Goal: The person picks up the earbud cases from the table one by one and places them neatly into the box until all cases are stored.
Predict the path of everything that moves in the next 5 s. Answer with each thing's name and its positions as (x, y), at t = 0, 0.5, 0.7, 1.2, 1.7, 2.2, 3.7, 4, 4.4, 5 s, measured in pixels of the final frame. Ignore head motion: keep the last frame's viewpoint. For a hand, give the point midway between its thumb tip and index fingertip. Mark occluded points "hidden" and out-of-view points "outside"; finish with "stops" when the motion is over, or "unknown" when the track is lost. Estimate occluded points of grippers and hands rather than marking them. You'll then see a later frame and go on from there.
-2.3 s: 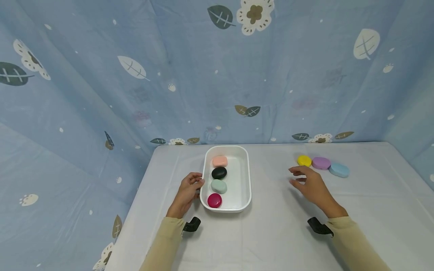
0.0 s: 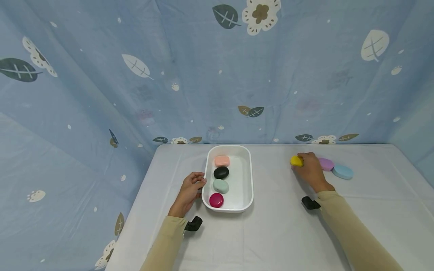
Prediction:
yellow round earbud case: (296, 161) (294, 163) (291, 163) (276, 159) (257, 156) (245, 156) (236, 156) (234, 156) (234, 156) (239, 161)
right hand: (297, 162) (293, 165) (289, 164) (275, 160) (255, 157) (242, 157) (233, 157) (232, 157) (232, 158) (240, 154)

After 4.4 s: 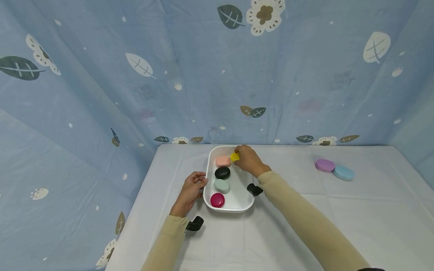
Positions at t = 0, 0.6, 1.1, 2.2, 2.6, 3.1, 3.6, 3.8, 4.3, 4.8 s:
purple oval earbud case: (325, 166) (325, 166) (325, 166) (325, 166) (325, 166) (324, 165) (319, 167) (318, 167) (315, 166) (310, 168)
right hand: (233, 158) (242, 154) (269, 155) (322, 168) (329, 169) (328, 169) (322, 170) (322, 169) (318, 168) (312, 170)

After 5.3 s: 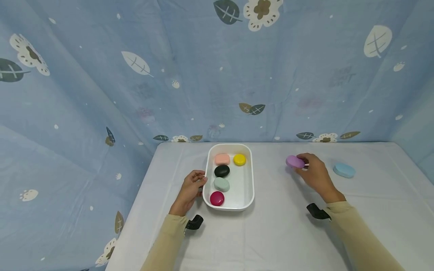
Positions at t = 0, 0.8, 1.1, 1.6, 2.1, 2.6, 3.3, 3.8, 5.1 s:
purple oval earbud case: (295, 162) (267, 158) (257, 159) (246, 160) (239, 161) (237, 162) (236, 163) (235, 164) (240, 170)
right hand: (297, 164) (268, 161) (258, 160) (246, 161) (239, 163) (236, 164) (235, 165) (235, 166) (286, 165)

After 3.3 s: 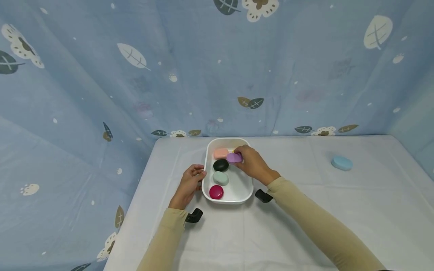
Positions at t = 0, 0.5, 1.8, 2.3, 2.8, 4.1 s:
right hand: (233, 160) (233, 161) (285, 159) (310, 162) (331, 163) (345, 167)

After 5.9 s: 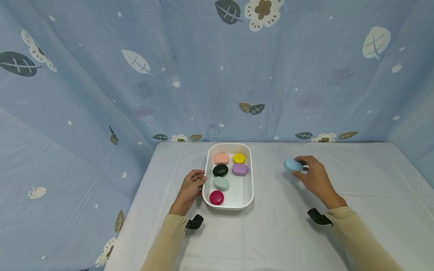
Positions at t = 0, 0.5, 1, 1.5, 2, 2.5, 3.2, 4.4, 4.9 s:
light blue oval earbud case: (294, 165) (279, 164) (268, 164) (257, 166) (249, 167) (242, 170) (237, 173) (236, 177) (235, 178)
right hand: (295, 167) (280, 166) (268, 167) (256, 168) (248, 170) (240, 173) (235, 176) (234, 181) (234, 182)

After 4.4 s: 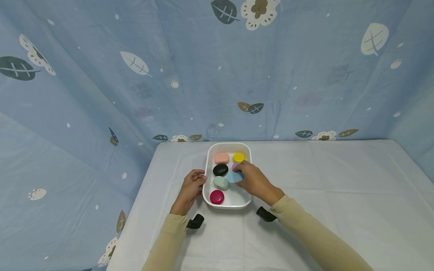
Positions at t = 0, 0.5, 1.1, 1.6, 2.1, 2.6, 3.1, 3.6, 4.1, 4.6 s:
light blue oval earbud case: (235, 177) (235, 178) (241, 184) stops
right hand: (234, 180) (234, 181) (236, 177) (250, 171) (271, 173) (287, 176) (298, 179) (307, 181) (312, 182) (315, 181)

